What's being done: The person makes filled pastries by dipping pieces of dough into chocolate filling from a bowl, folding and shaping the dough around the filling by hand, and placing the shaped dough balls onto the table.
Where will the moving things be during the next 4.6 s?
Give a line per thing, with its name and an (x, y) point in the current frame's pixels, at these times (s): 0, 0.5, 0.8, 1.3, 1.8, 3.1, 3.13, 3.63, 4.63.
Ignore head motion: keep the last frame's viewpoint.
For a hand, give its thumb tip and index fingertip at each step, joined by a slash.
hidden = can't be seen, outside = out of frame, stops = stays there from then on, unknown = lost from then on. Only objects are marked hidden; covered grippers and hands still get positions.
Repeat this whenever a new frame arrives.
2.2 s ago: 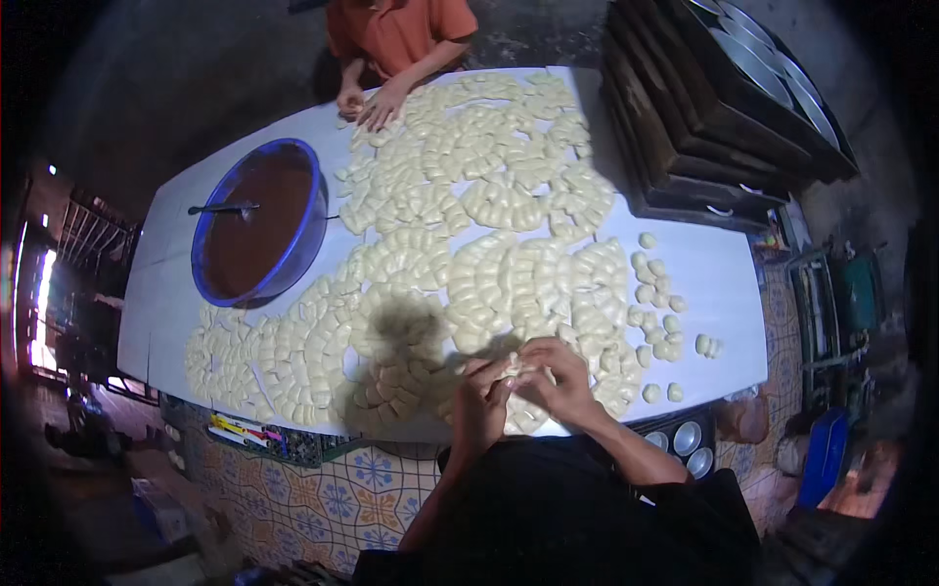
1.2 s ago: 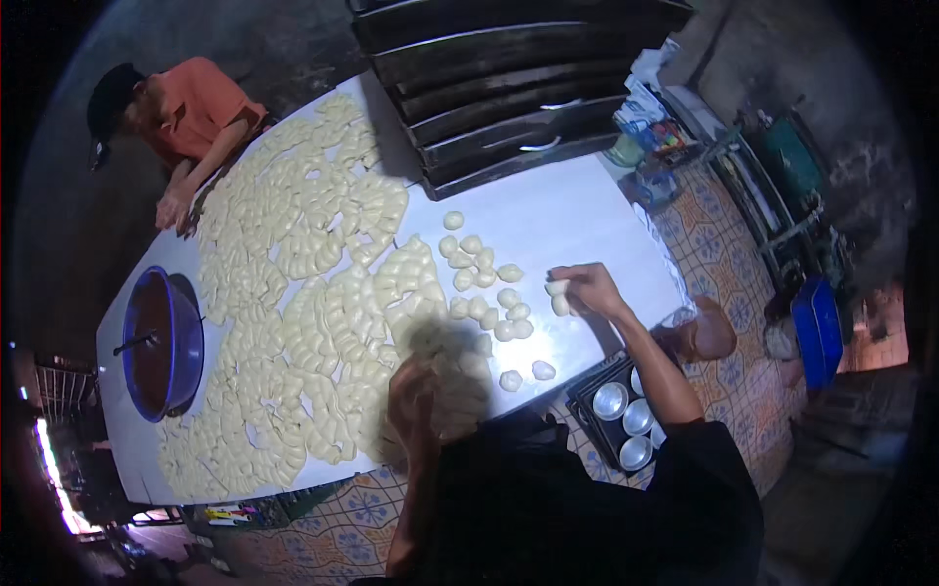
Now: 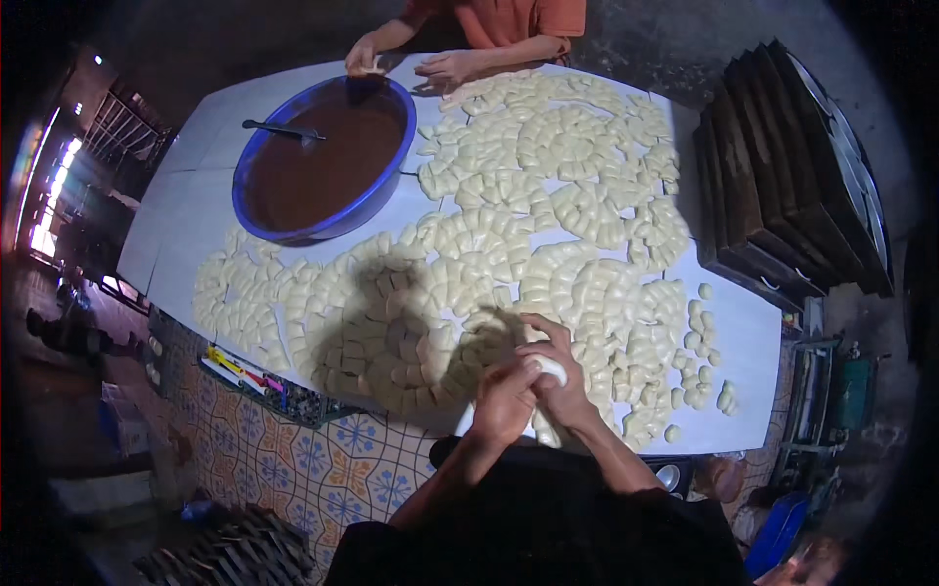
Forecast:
pale dough piece: (547, 371) (338, 185) (397, 236) (523, 347) (617, 396) (735, 398) stops
pale dough piece: (672, 434) (672, 434) (672, 434) (672, 434) (672, 434) (664, 418) (660, 417) (542, 379) (478, 319)
left hand: (531, 365)/(542, 362) (348, 155)/(342, 169) (380, 185)/(373, 201) (531, 362)/(525, 335) (615, 396)/(606, 396) (624, 415)/(625, 408) (626, 413)/(626, 405) (512, 372)/(535, 363) (431, 287)/(471, 293)
right hand: (529, 371)/(515, 345) (506, 330)/(512, 278) (511, 326)/(510, 293) (538, 370)/(538, 348) (627, 401)/(626, 385) (650, 433)/(656, 408) (647, 430)/(652, 407) (521, 382)/(517, 336) (505, 318)/(494, 320)

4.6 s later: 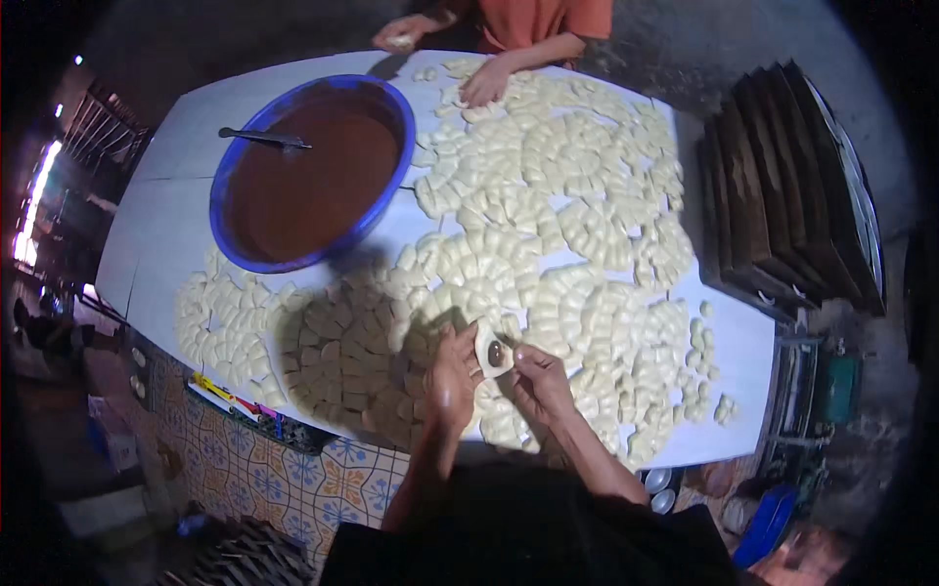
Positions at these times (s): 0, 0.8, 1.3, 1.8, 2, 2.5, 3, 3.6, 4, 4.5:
pale dough piece: (494, 353) (635, 435) (717, 432) stops
pale dough piece: (692, 411) (692, 411) (692, 411) (692, 411) (692, 411) (692, 411) (708, 443) (623, 417) (554, 428) (385, 226)
left hand: (445, 322)/(483, 321) (627, 433)/(620, 434) (691, 460)/(697, 441) (660, 443)/(658, 432) (656, 439)/(654, 431) (647, 432)/(647, 426) (681, 449)/(690, 418) (610, 416)/(610, 392) (574, 424)/(566, 417) (318, 220)/(360, 213)
right hand: (521, 347)/(508, 349) (628, 432)/(630, 415) (708, 438)/(719, 425) (702, 429)/(735, 414) (704, 414)/(734, 400) (700, 423)/(712, 409) (707, 447)/(714, 437) (649, 432)/(653, 413) (593, 430)/(567, 407) (539, 389)/(539, 314)

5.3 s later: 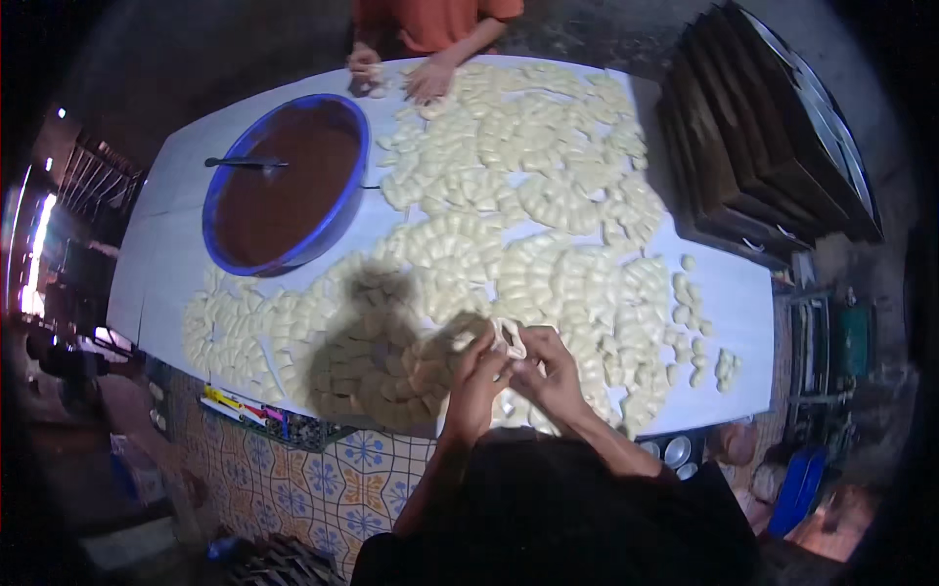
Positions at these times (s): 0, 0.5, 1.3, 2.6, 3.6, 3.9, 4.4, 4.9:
pale dough piece: (508, 338) (607, 410) (681, 412) stops
pale dough piece: (695, 378) (695, 378) (694, 377) (307, 235) (604, 391) (658, 415) (683, 398) (683, 399)
left hand: (494, 347)/(493, 323) (612, 401)/(610, 401) (648, 421)/(646, 412) (300, 176)/(319, 213) (591, 395)/(590, 386) (648, 415)/(641, 414) (662, 414)/(651, 383) (629, 408)/(629, 385)
right hand: (519, 360)/(514, 335) (622, 421)/(626, 404) (686, 385)/(692, 373) (511, 346)/(508, 299) (607, 392)/(610, 377) (654, 415)/(663, 390) (683, 394)/(681, 380) (659, 402)/(659, 382)

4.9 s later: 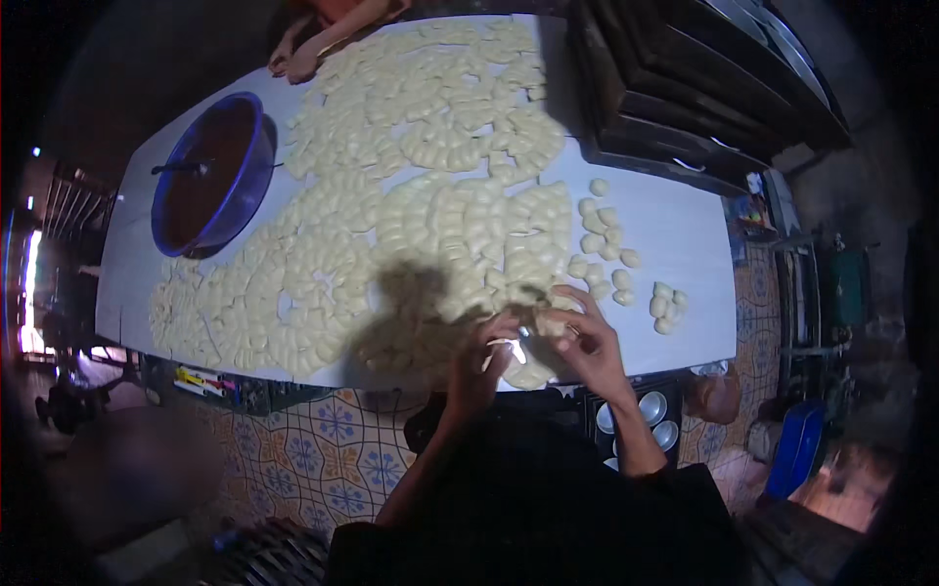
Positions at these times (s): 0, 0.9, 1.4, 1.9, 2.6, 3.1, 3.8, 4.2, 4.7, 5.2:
pale dough piece: (552, 322) (223, 184) (334, 256) (418, 315) (555, 364) (579, 368) (585, 387) (600, 329) (608, 328) (608, 328)
pale dough piece: (624, 296) (624, 296) (624, 296) (624, 296) (624, 296) (624, 296) (624, 296) (624, 296) (512, 318) (355, 303)
left hand: (510, 344)/(510, 318) (211, 172)/(228, 183) (261, 225)/(317, 231) (419, 322)/(415, 295) (542, 369)/(542, 350) (571, 373)/(568, 359) (587, 392)/(590, 368) (529, 354)/(530, 336) (490, 329)/(493, 309) (324, 315)/(353, 291)
right hand: (546, 337)/(544, 314) (342, 300)/(374, 234) (373, 274)/(366, 267) (435, 312)/(421, 298) (568, 347)/(565, 337) (587, 359)/(587, 354) (583, 391)/(573, 357) (614, 332)/(606, 316) (518, 333)/(521, 302) (326, 311)/(326, 286)

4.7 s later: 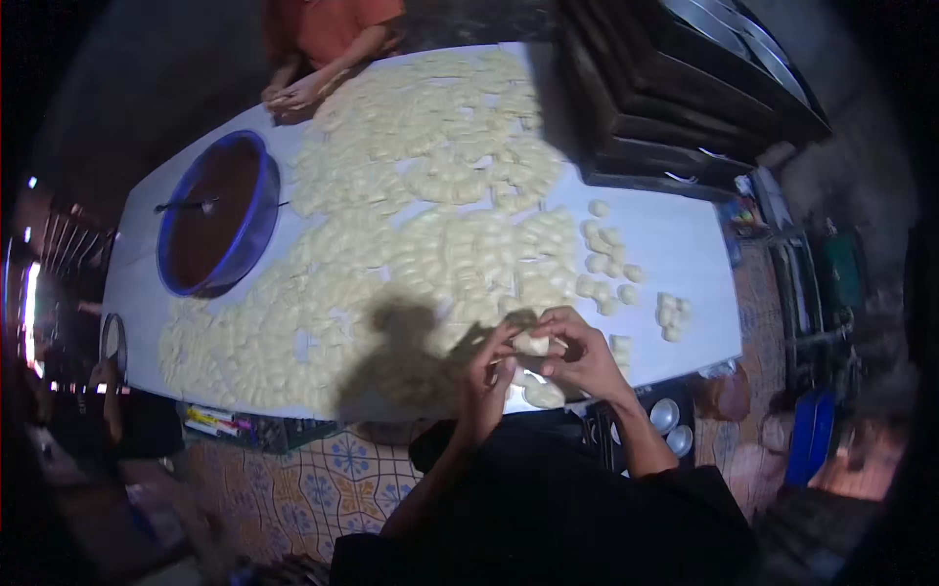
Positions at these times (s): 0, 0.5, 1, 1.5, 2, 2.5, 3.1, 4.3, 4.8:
pale dough piece: (531, 343) (391, 339) (235, 250) (393, 310) (476, 355) (581, 386) hidden (636, 344) (636, 344)
pale dough piece: (628, 294) (628, 294) (628, 294) (628, 294) (628, 294) (628, 294) (628, 294) (234, 219) (312, 260)
left hand: (512, 355)/(512, 335) (347, 353)/(374, 328) (224, 196)/(240, 222) (333, 286)/(374, 283) (474, 351)/(466, 343) (606, 393)/(594, 329) (530, 351)/(526, 331) (202, 211)/(236, 201) (243, 236)/(279, 238)
right hand: (540, 356)/(540, 327) (353, 349)/(348, 324) (370, 310)/(381, 269) (414, 306)/(403, 303) (479, 356)/(474, 340) (595, 385)/(587, 358) (636, 325)/(638, 305) (374, 294)/(396, 236) (387, 297)/(396, 266)

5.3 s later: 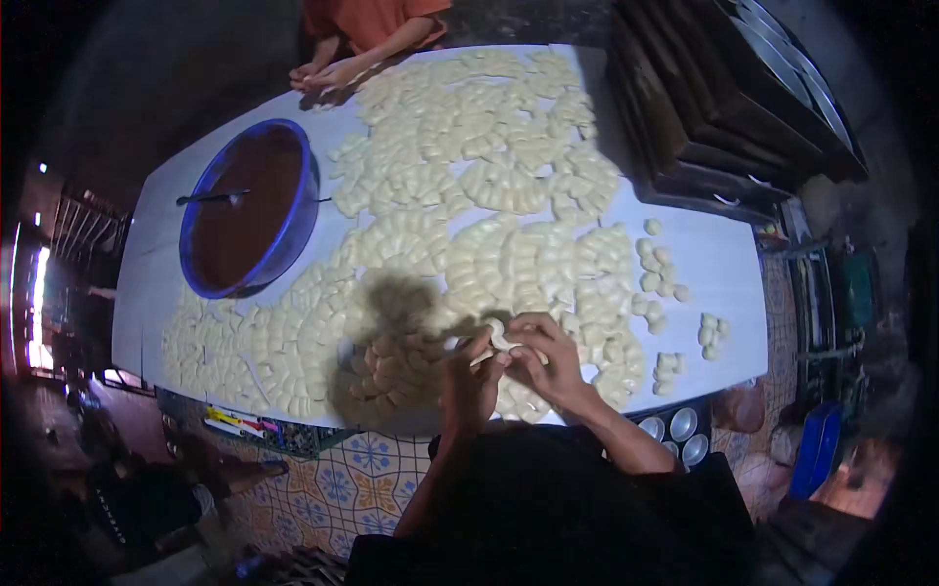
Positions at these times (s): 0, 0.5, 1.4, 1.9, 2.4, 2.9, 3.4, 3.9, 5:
pale dough piece: (499, 337) (604, 382) (654, 380) (676, 378) stops
pale dough piece: (656, 325) (656, 325) (656, 325) (538, 355) (443, 315) (287, 223) (468, 321) (560, 373) hidden
pale dough piece: (654, 311) (654, 311) (654, 311) (654, 311) (654, 311) (654, 311) (654, 311) (654, 311) (595, 363)
left hand: (510, 352)/(495, 328) (608, 383)/(596, 348) (594, 376)/(595, 359) (538, 365)/(529, 339) (362, 334)/(416, 300) (273, 197)/(283, 212) (417, 314)/(449, 308) (557, 377)/(548, 360) (585, 387)/(576, 360)
right hand: (519, 345)/(515, 326) (623, 377)/(630, 349) (669, 348)/(675, 331) (539, 353)/(531, 339) (423, 342)/(417, 287) (458, 310)/(467, 271) (478, 335)/(473, 322) (573, 376)/(571, 361) (606, 376)/(605, 357)

